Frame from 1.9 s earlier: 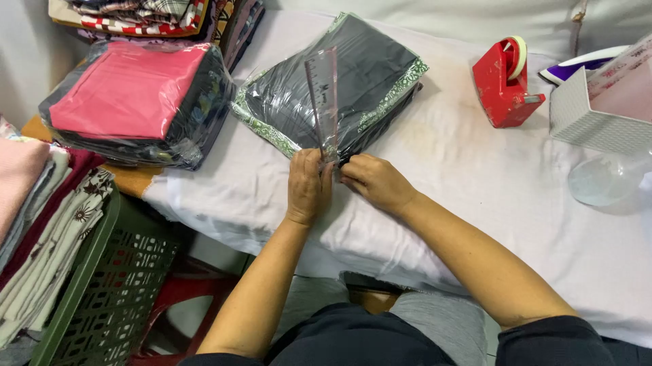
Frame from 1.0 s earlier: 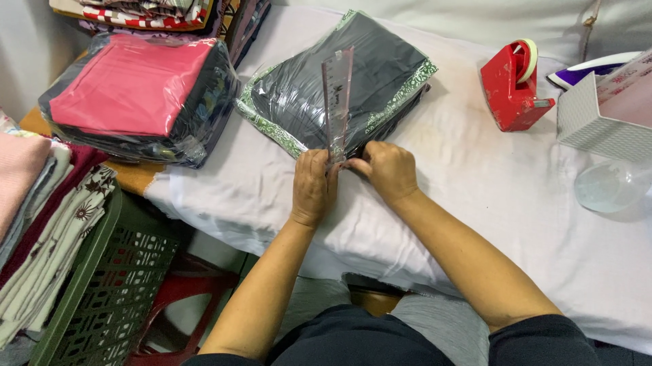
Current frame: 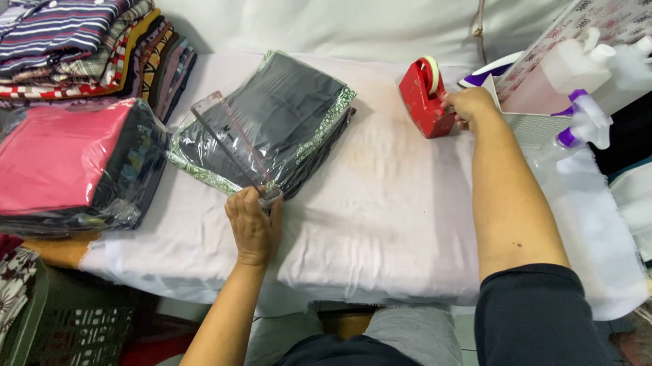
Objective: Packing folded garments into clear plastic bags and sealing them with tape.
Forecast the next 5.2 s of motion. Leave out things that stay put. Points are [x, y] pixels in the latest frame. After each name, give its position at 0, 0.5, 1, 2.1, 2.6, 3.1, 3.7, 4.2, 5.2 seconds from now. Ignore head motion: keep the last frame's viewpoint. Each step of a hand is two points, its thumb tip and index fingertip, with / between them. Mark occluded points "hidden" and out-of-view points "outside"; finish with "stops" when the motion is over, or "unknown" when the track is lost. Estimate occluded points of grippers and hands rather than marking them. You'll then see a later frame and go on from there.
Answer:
clear bag of dark grey and green garments: [267, 126] [263, 125] [262, 123] [254, 128] [255, 123] [253, 121] [257, 134] [292, 123] [314, 120]
clear plastic ruler: [234, 145] [231, 143] [237, 132] [255, 128] [250, 123] [236, 126] [329, 69] [368, 146] [374, 143]
left hand: [279, 198]/[260, 188] [277, 198]/[259, 187] [277, 196]/[258, 185] [271, 195]/[260, 184] [276, 195]/[259, 183] [285, 189]/[233, 157] [236, 181]/[206, 158] [323, 192]/[294, 167] [315, 206]/[310, 205]
right hand: [443, 95]/[444, 109] [463, 105]/[460, 106] [458, 108]/[457, 113] [280, 209]/[283, 201] [281, 184]/[304, 169] [260, 181]/[254, 162] [319, 119]/[319, 121] [365, 162]/[360, 169] [368, 164]/[366, 166]

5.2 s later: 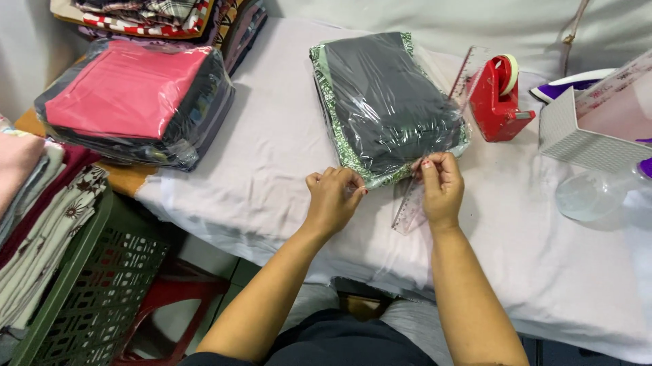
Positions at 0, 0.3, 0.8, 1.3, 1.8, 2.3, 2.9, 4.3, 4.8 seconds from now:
clear plastic ruler: [439, 140] [434, 145] [433, 147] [453, 143] [394, 106] [443, 110] stops
right hand: [427, 161]/[425, 162] [423, 163]/[420, 164] [423, 162]/[419, 164] [441, 149]/[445, 146] [359, 142]/[356, 128] [408, 120]/[408, 110] [418, 122]/[419, 109] [411, 123]/[412, 109] [413, 122]/[414, 110]

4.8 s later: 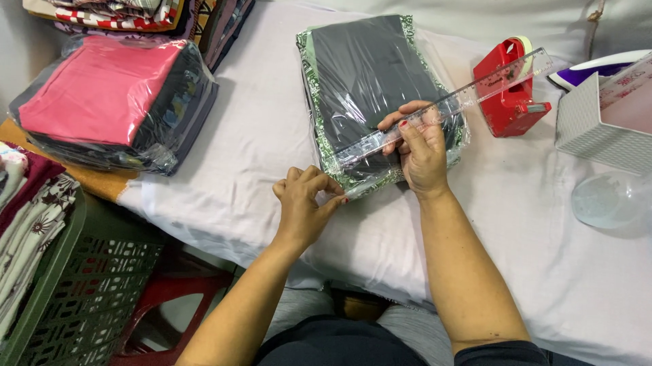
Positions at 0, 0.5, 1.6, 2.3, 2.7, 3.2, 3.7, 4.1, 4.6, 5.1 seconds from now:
clear bag of dark grey and green garments: [377, 102] [377, 102] [376, 99] [375, 102] [374, 102] [374, 103] [375, 102] [372, 104] [364, 103] [358, 105]
clear plastic ruler: [441, 109] [442, 109] [439, 106] [441, 108] [441, 108] [441, 108] [443, 108] [439, 109] [439, 97] [363, 115]
left hand: [347, 201]/[341, 195] [358, 193]/[357, 193] [350, 189]/[352, 177] [328, 191]/[320, 186] [344, 195]/[339, 196] [342, 205]/[333, 203] [335, 204]/[335, 203] [350, 203]/[327, 188] [357, 207]/[343, 205] [360, 207]/[346, 205]
right hand: [404, 122]/[405, 108] [403, 122]/[404, 108] [403, 121]/[404, 107] [404, 121]/[405, 108] [403, 120]/[406, 108] [405, 120]/[406, 108] [406, 119]/[407, 106] [405, 119]/[406, 105] [371, 114]/[376, 99] [349, 153]/[344, 150]

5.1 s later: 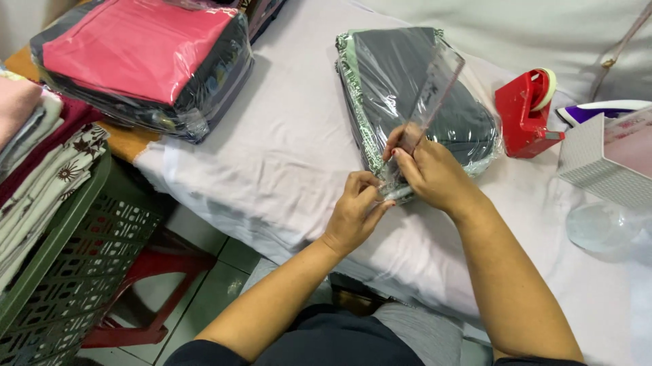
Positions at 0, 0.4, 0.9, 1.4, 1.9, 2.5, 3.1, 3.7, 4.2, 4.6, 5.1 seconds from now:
clear plastic ruler: [420, 117] [455, 144] [463, 161] [471, 158] [495, 154] [523, 171] [475, 146] [473, 145] [489, 167] [477, 155] [471, 180]
left hand: [391, 203]/[378, 199] [382, 200]/[376, 192] [379, 195]/[378, 190] [385, 201]/[387, 190] [392, 194]/[393, 187] [396, 223]/[395, 213] [397, 220]/[398, 201] [387, 202]/[388, 199] [386, 198]/[388, 192] [389, 196]/[392, 189] [391, 209]/[389, 197]
right hand: [399, 150]/[392, 146] [407, 180]/[397, 175] [400, 199]/[399, 182] [394, 181]/[417, 180] [414, 183]/[413, 183] [434, 171]/[427, 162] [407, 176]/[398, 169] [413, 185]/[401, 185] [409, 201]/[407, 184] [399, 198]/[409, 187] [390, 199]/[406, 192]

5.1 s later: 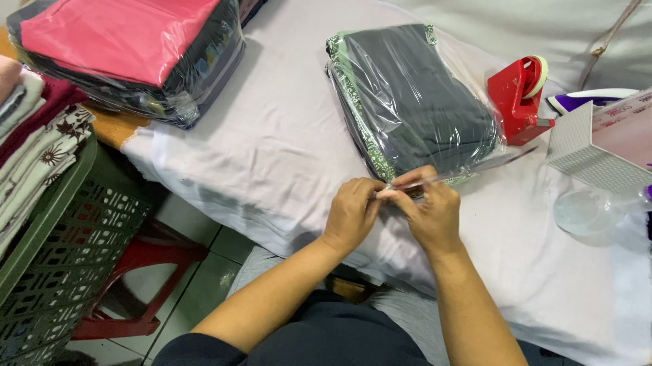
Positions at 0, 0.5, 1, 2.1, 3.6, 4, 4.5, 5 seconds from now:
clear bag of dark grey and green garments: [409, 105] [407, 108] [406, 106] [410, 112] [377, 89] stops
clear plastic ruler: [464, 171] [475, 174] [478, 155] [496, 158] [492, 76] [494, 76] [491, 70] [486, 70]
left hand: [383, 201]/[381, 188] [384, 187]/[388, 181] [390, 184]/[392, 182] [385, 101]/[375, 70] [434, 144]/[452, 118] [434, 144]/[449, 122] stops
right hand: [382, 191]/[398, 183] [397, 186]/[404, 182] [391, 187]/[417, 176] [424, 185]/[447, 179] [488, 126]/[499, 110] [530, 112]/[519, 129] [545, 123]/[540, 128] [521, 153]/[517, 158]

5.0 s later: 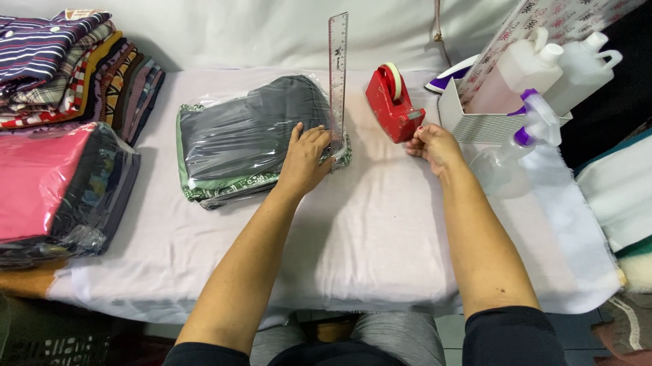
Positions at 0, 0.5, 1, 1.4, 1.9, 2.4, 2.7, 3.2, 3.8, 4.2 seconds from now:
right hand: [419, 129]/[417, 135] [411, 135]/[408, 140] [333, 170]/[336, 168] [331, 165]/[351, 164] [323, 168]/[354, 111] [413, 100]/[412, 112] [409, 103]/[411, 108] [428, 115]/[425, 119] [419, 123]/[418, 130] [412, 132]/[411, 139]

